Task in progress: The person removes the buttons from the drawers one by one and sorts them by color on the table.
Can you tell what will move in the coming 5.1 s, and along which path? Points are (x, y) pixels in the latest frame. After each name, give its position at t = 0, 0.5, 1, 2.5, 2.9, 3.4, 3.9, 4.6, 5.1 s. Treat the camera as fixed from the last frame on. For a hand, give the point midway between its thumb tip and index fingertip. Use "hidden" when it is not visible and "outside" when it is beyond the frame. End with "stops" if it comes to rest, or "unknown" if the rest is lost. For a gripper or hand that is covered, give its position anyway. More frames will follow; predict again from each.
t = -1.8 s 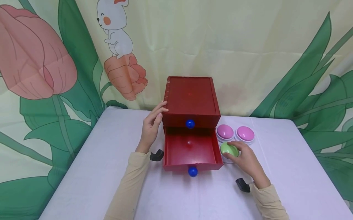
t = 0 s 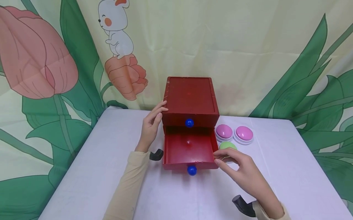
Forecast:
red drawer with blue knob: (191, 150) (191, 150) (191, 150) (190, 145) (190, 143) (189, 140) (189, 137) (189, 134) (189, 132)
right hand: (217, 160) (209, 169) (204, 172) (191, 170) (190, 165) (189, 158) (189, 152) (188, 141) (189, 137)

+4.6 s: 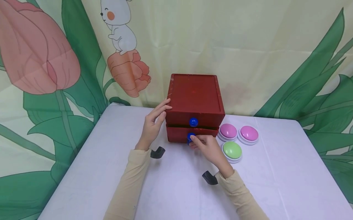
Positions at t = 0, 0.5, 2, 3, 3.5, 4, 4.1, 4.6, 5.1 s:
red drawer with blue knob: (191, 141) (191, 141) (191, 139) (191, 143) (191, 145) (191, 147) (191, 148) (191, 150) (191, 154)
right hand: (192, 140) (192, 137) (192, 145) (191, 153) (191, 158) (191, 163) (191, 163) (191, 168) (191, 174)

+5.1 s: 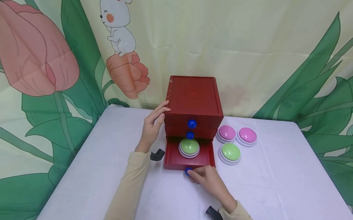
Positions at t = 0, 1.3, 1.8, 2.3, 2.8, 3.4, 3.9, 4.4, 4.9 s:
right hand: (190, 176) (190, 178) (193, 173) (196, 162) (195, 157) (192, 153) stops

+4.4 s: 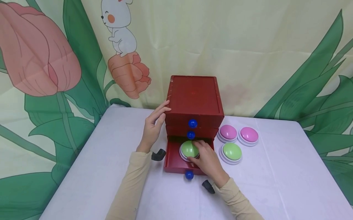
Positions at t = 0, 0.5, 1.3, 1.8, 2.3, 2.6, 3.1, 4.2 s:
green button with white base: (190, 150) (191, 150) (200, 150) (213, 148) (224, 146) (231, 146) (240, 145) (255, 149)
right hand: (191, 151) (193, 151) (203, 152) (217, 150) (229, 148) (236, 147) (245, 145) (260, 149)

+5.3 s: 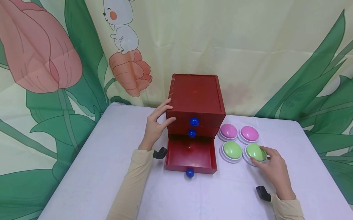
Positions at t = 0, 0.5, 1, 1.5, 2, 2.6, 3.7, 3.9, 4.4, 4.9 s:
right hand: (260, 154) (259, 152) (253, 147) (240, 150) (226, 158) (212, 164) (199, 176) (197, 177) (194, 177) (192, 177)

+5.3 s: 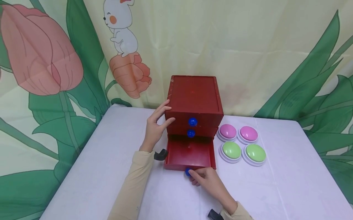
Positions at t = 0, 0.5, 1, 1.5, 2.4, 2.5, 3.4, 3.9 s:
red drawer with blue knob: (190, 155) (190, 152) (191, 151) (190, 149) (191, 143) (191, 143) (191, 139) (191, 139)
right hand: (190, 176) (190, 172) (191, 170) (190, 166) (191, 153) (191, 152) (191, 144) (192, 144)

